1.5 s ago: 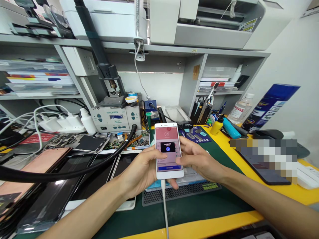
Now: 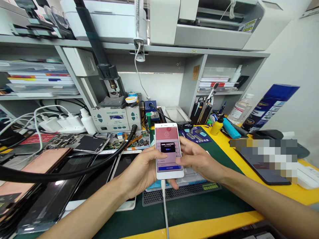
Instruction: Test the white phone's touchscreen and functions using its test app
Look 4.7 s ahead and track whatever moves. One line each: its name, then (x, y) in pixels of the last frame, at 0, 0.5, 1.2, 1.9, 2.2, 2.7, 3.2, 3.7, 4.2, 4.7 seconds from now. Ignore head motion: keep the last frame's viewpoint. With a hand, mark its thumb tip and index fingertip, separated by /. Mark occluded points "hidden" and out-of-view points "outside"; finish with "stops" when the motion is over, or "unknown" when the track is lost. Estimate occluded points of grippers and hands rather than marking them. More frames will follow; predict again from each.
left hand: (168, 154)/(177, 139) (169, 154)/(177, 140) (159, 141)/(180, 141) (152, 133)/(183, 143) (151, 132)/(181, 145) (156, 153)/(182, 148) (154, 156)/(182, 148) (155, 153)/(182, 146) unknown
right hand: (175, 161)/(165, 141) (174, 160)/(165, 141) (179, 154)/(167, 142) (182, 145)/(167, 136) (182, 142)/(166, 139) (179, 158)/(163, 143) (179, 155)/(164, 142) (186, 149)/(168, 142) unknown

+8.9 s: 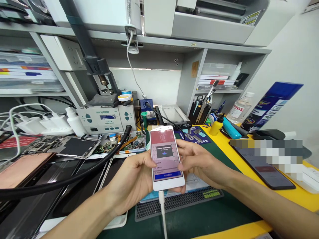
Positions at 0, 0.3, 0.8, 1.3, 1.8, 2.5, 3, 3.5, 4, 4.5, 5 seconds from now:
left hand: (157, 165)/(177, 150) (157, 164)/(178, 152) (155, 164)/(180, 153) (150, 161)/(175, 146) (152, 162)/(174, 144) (152, 163)/(176, 145) (153, 167)/(173, 146) (154, 167)/(175, 148) stops
right hand: (178, 171)/(161, 148) (178, 172)/(160, 146) (181, 165)/(161, 147) (185, 153)/(163, 142) (178, 165)/(162, 144) (178, 160)/(162, 141) (178, 159)/(162, 142) stops

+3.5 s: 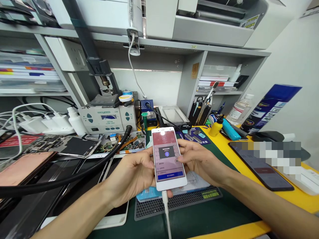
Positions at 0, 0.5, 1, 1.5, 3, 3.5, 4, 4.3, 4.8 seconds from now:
left hand: (154, 166)/(175, 148) (154, 166)/(174, 147) (155, 166)/(175, 150) (157, 166)/(176, 150) (160, 169)/(176, 150) stops
right hand: (176, 158)/(162, 143) (175, 157)/(162, 143) (175, 158)/(162, 144) (176, 157)/(162, 144) (178, 166)/(162, 144) stops

